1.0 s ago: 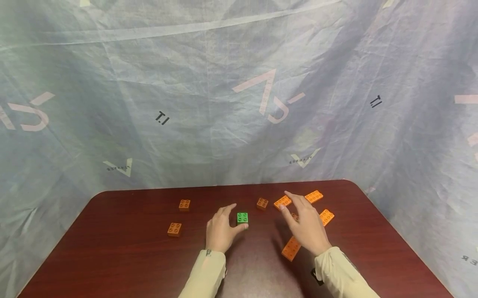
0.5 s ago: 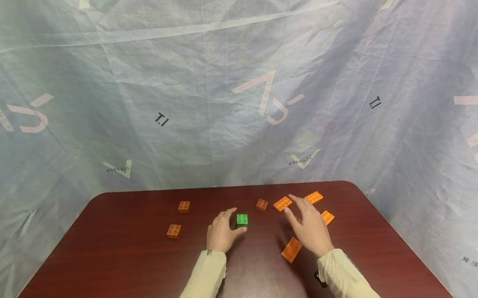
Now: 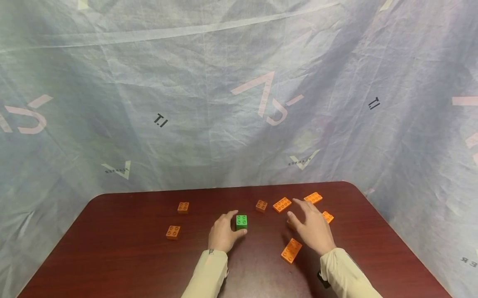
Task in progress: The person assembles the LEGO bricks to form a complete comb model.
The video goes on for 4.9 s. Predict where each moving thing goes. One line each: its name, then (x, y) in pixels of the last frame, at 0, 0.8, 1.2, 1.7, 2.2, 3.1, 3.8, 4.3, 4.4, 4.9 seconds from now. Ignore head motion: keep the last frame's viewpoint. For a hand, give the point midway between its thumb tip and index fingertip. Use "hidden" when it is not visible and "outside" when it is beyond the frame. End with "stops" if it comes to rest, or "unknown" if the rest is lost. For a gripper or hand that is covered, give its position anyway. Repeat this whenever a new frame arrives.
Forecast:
dark orange square brick: (293, 220) (293, 220) (293, 220) (292, 220) (292, 221) (277, 209) (261, 206) (251, 209) (250, 210) (244, 215)
right hand: (292, 206) (293, 218) (293, 221) (292, 223) (293, 225) (278, 212) (260, 209) (250, 211) (249, 212) (244, 217)

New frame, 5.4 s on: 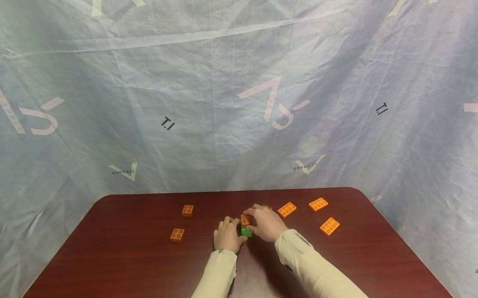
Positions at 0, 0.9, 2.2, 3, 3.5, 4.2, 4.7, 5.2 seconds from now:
right hand: (246, 223) (247, 226) (248, 231) (248, 232) (249, 233) (268, 227) (284, 228) (295, 238)

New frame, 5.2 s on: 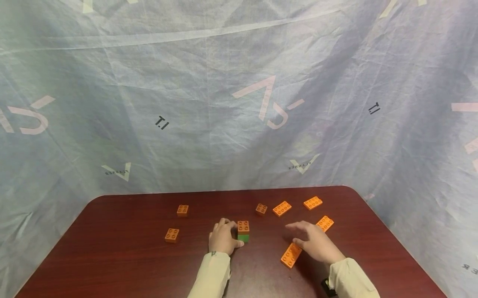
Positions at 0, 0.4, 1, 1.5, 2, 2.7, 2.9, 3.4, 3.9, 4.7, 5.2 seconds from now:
orange rectangular plate: (291, 255) (291, 255) (291, 255) (291, 255) (289, 251) (284, 241) (283, 239) (277, 234) (270, 233) (256, 226) (252, 224)
right hand: (290, 236) (292, 249) (290, 257) (289, 259) (287, 254) (281, 243) (280, 241) (274, 236) (268, 233) (255, 227) (250, 226)

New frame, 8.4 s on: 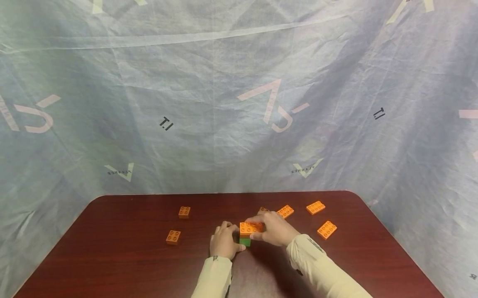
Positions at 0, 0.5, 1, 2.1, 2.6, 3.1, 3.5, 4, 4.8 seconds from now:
left hand: (244, 240) (243, 240) (243, 241) (236, 237) (215, 226) (193, 224) (179, 228) (175, 235) (174, 239)

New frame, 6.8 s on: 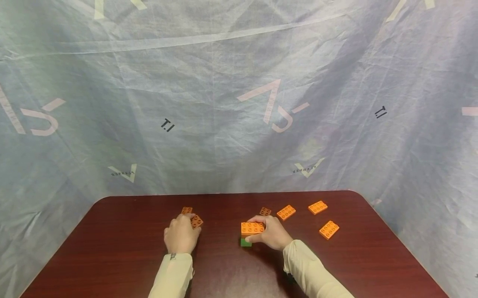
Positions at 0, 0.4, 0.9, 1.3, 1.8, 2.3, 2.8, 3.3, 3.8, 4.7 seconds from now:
dark orange square brick: (196, 222) (202, 219) (212, 217) (218, 216) (225, 214) (235, 216) (241, 219) (244, 222) stops
left hand: (197, 223) (204, 219) (214, 218) (220, 216) (228, 215) (238, 217) (246, 221) (248, 224) stops

